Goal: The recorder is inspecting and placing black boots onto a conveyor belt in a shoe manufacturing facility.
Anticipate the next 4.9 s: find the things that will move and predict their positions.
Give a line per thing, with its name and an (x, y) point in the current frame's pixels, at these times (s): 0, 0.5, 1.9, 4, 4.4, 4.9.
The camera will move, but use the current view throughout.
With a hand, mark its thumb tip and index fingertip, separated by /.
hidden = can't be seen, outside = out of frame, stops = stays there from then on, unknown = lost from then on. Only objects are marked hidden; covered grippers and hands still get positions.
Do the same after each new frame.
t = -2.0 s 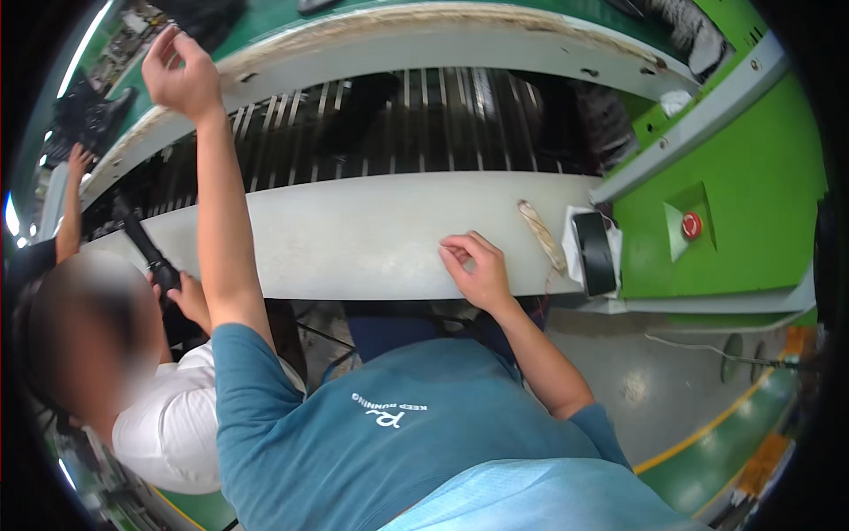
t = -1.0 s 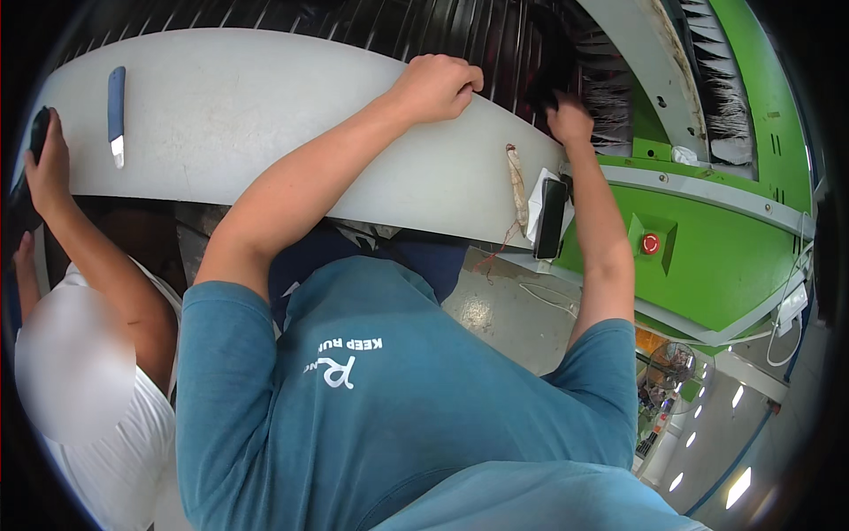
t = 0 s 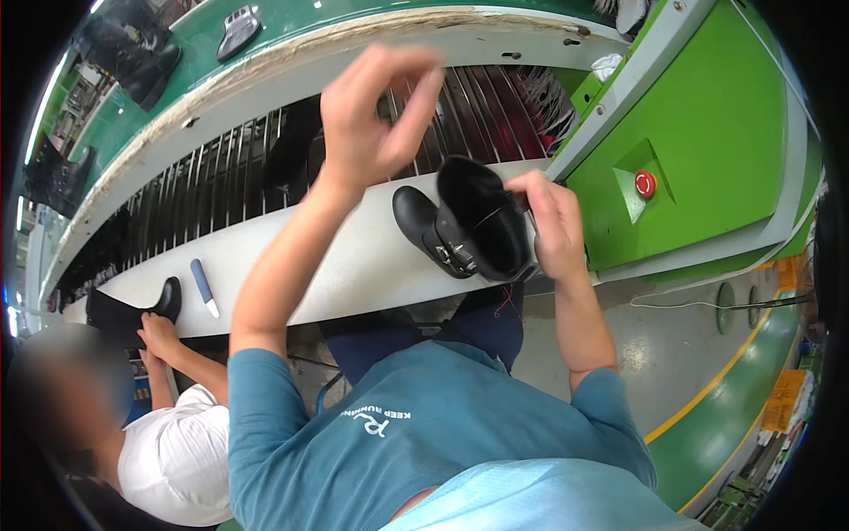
tall black buckled boot: (464, 228) (430, 246) (519, 255) (448, 328) (453, 330) (450, 338)
black boot sole: hidden hidden (387, 239) (359, 214) (365, 221) (401, 242)
left hand: (429, 81)/(430, 66) outside (362, 191)/(369, 186) (391, 232)/(375, 197) (393, 245)/(376, 208) (383, 272)/(363, 231)
right hand: (527, 180)/(504, 197) (478, 212)/(455, 201) (453, 255)/(467, 230) (406, 316)/(430, 261) (417, 316)/(438, 262) (444, 300)/(441, 262)

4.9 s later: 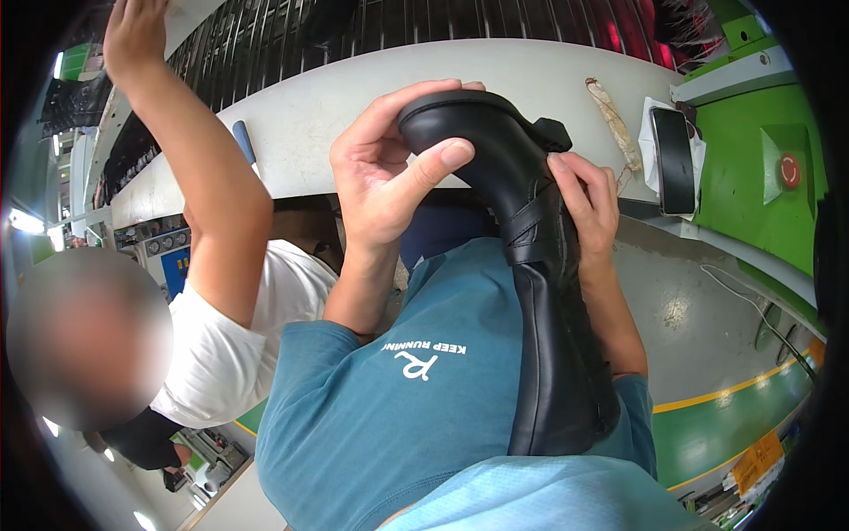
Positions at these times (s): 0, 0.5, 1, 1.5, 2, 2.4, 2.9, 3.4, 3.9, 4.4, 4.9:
tall black buckled boot: (541, 259) (540, 260) (564, 255) (518, 110) (507, 128) (506, 133) (523, 136) (523, 120) (450, 69) (415, 90) (411, 99)
black boot sole: (501, 109) (497, 129) (501, 132) (534, 183) (505, 193) (513, 184) (517, 185) (537, 172) (553, 146) (532, 103) (533, 111)
left hand: (471, 146)/(449, 83) (461, 164)/(432, 99) (476, 180)/(461, 130) (475, 210)/(467, 167) (490, 214)/(480, 170) (497, 199)/(488, 171) (527, 188)/(506, 162) (515, 180)/(497, 165) (504, 117)/(512, 31) (465, 124)/(448, 56) (462, 138)/(465, 57)
right hand: (538, 199)/(550, 150) (538, 205)/(535, 155) (563, 194)/(548, 148) (570, 95)/(573, 86) (520, 201)/(504, 177) (519, 199)/(514, 168) (543, 184)/(538, 158) (553, 93)/(566, 82) (527, 109)/(525, 24) (576, 66)/(514, 18) (554, 68)/(497, 19)

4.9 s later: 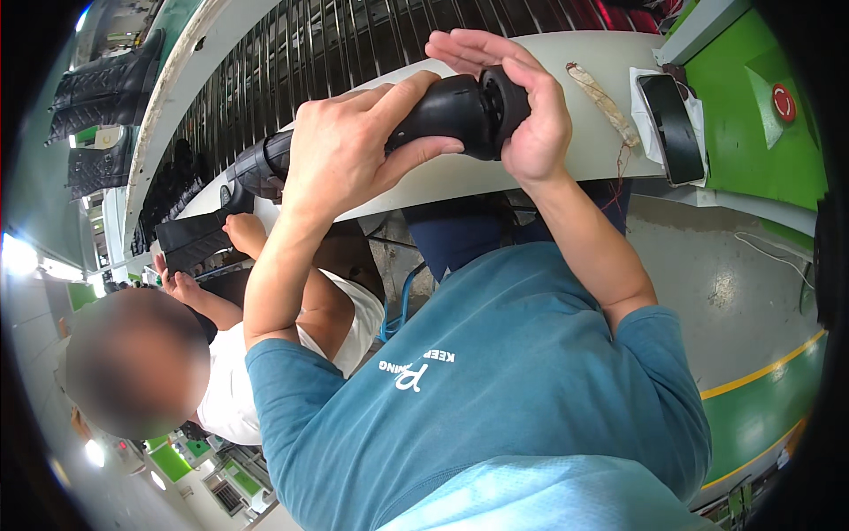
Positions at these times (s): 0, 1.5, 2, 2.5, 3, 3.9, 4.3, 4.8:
tall black buckled boot: (391, 126) (468, 140) (432, 142) (457, 142) (464, 106) (352, 119) (53, 119) (102, 68)
black boot sole: (504, 112) (515, 160) (516, 148) (485, 170) (490, 178) (456, 143) (98, 70) (167, 49)
left hand: (447, 151)/(431, 76) (499, 167)/(453, 149) (494, 179)/(433, 144) (462, 186)/(433, 149) (476, 181)/(439, 158) (406, 144)/(372, 131) (77, 101)/(68, 121) (141, 45)/(124, 72)
right hand: (512, 65)/(451, 34) (523, 158)/(518, 141) (506, 164)/(471, 50) (507, 176)/(488, 126) (504, 136)/(506, 71) (500, 124)/(506, 85) (497, 128)/(498, 98) (486, 135)/(486, 126)

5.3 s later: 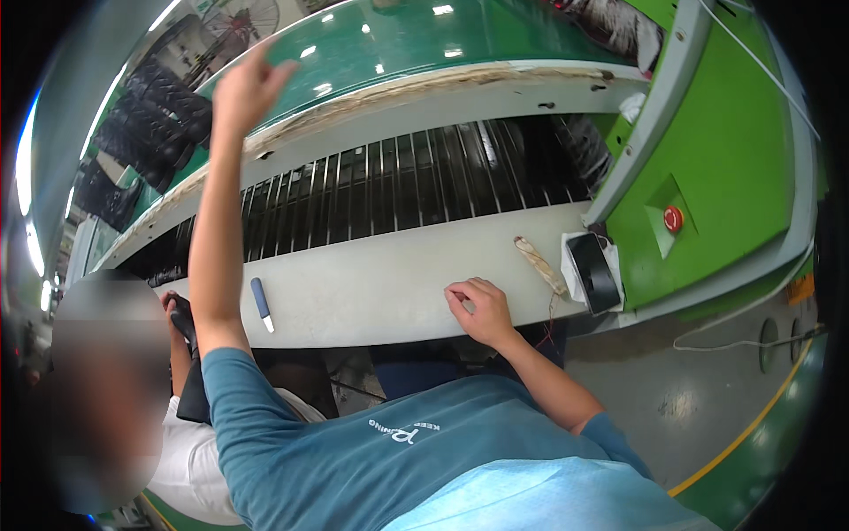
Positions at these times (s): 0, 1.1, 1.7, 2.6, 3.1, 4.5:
tall black buckled boot: hidden (533, 158) (533, 148) (479, 254) (481, 250) (492, 311)
left hand: (291, 84)/(271, 54) (460, 242)/(462, 237) (465, 238)/(466, 236) (501, 287)/(479, 230) (565, 45)/(548, 32) (449, 234)/(431, 206)
right hand: (451, 295)/(452, 292) (470, 266)/(471, 257) (549, 171)/(548, 163) (582, 232)/(537, 210) (467, 302)/(479, 264) (476, 306)/(495, 264)

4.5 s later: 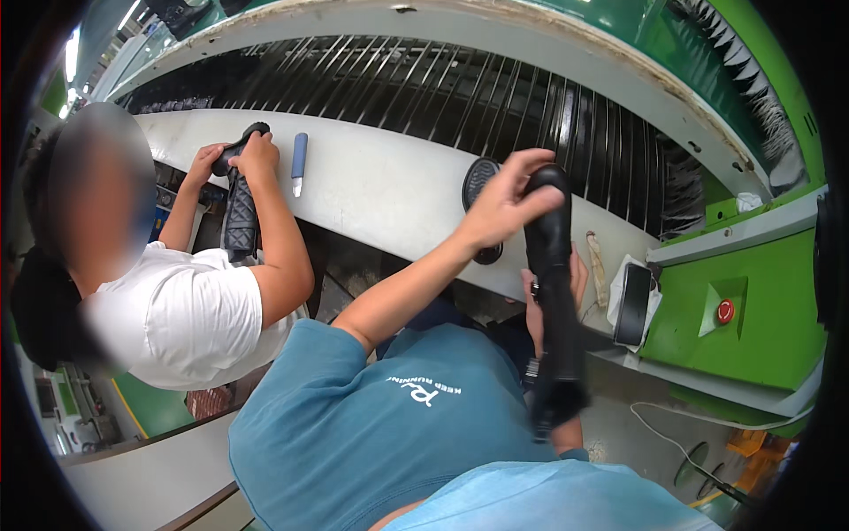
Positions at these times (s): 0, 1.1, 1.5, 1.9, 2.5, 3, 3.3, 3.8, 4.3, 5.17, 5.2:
tall black buckled boot: (554, 292) (553, 324) (543, 316) (540, 316) (539, 319) (538, 323) (540, 325) (534, 322) (534, 334) (542, 235) (542, 235)
black boot sole: (480, 202) (506, 217) (528, 189) (532, 189) (529, 192) (525, 199) (533, 202) (531, 215) (526, 244) (518, 305) (518, 305)
left hand: (549, 194)/(539, 156) (509, 173)/(509, 151) (544, 220)/(546, 177) (548, 230)/(547, 183) (547, 231)/(545, 188) (543, 236)/(547, 192) (541, 240)/(546, 200) (505, 223)/(501, 184) (497, 285)/(504, 228) (473, 299)/(483, 258) (476, 299)/(485, 259)
right hand: (522, 273)/(562, 245) (571, 258)/(534, 243) (556, 267)/(524, 246) (554, 268)/(523, 247) (552, 269)/(521, 250) (546, 279)/(517, 251) (541, 283)/(523, 252) (523, 302)/(552, 271) (547, 302)/(554, 270) (565, 269)/(564, 277) (565, 266)/(566, 275)

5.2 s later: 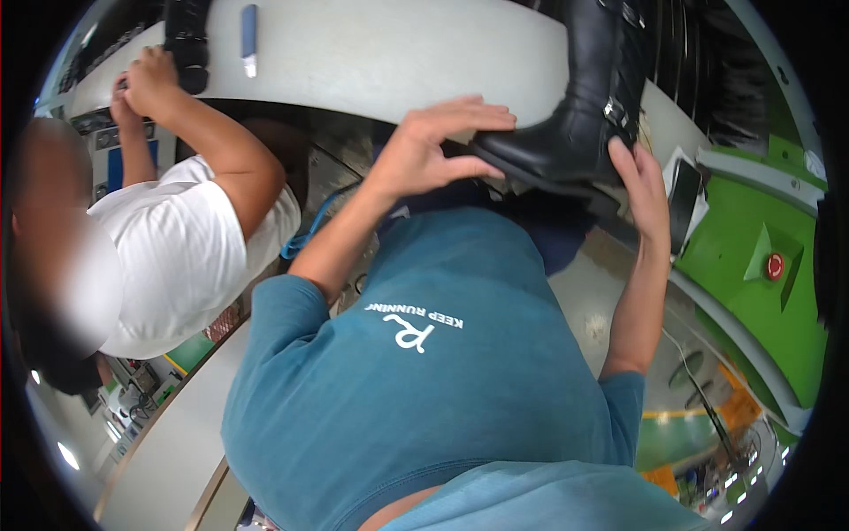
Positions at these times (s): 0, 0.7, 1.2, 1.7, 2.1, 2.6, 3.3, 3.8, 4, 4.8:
tall black buckled boot: (594, 104) (570, 110) (565, 110) (565, 97) (555, 84) (536, 51) (522, 80) (525, 97) (543, 105) (514, 120)
black boot sole: (550, 186) (530, 162) (541, 160) (562, 158) (625, 184) (615, 117) (621, 143) (634, 154) (619, 171) (519, 171)
left hand: (497, 176)/(509, 124) (520, 175)/(528, 127) (523, 170)/(528, 136) (509, 161)/(510, 131) (588, 150)/(643, 113) (580, 121)/(606, 36) (560, 140)/(596, 71) (568, 171)/(621, 102) (536, 149)/(592, 105) (513, 183)/(500, 127)
right hand: (609, 145)/(606, 153) (538, 168)/(550, 156) (548, 163)/(570, 139) (597, 99)/(598, 97) (616, 135)/(646, 86) (662, 120)/(644, 70) (665, 122)/(629, 76) (655, 147)/(627, 105) (581, 156)/(623, 114) (551, 169)/(575, 169)

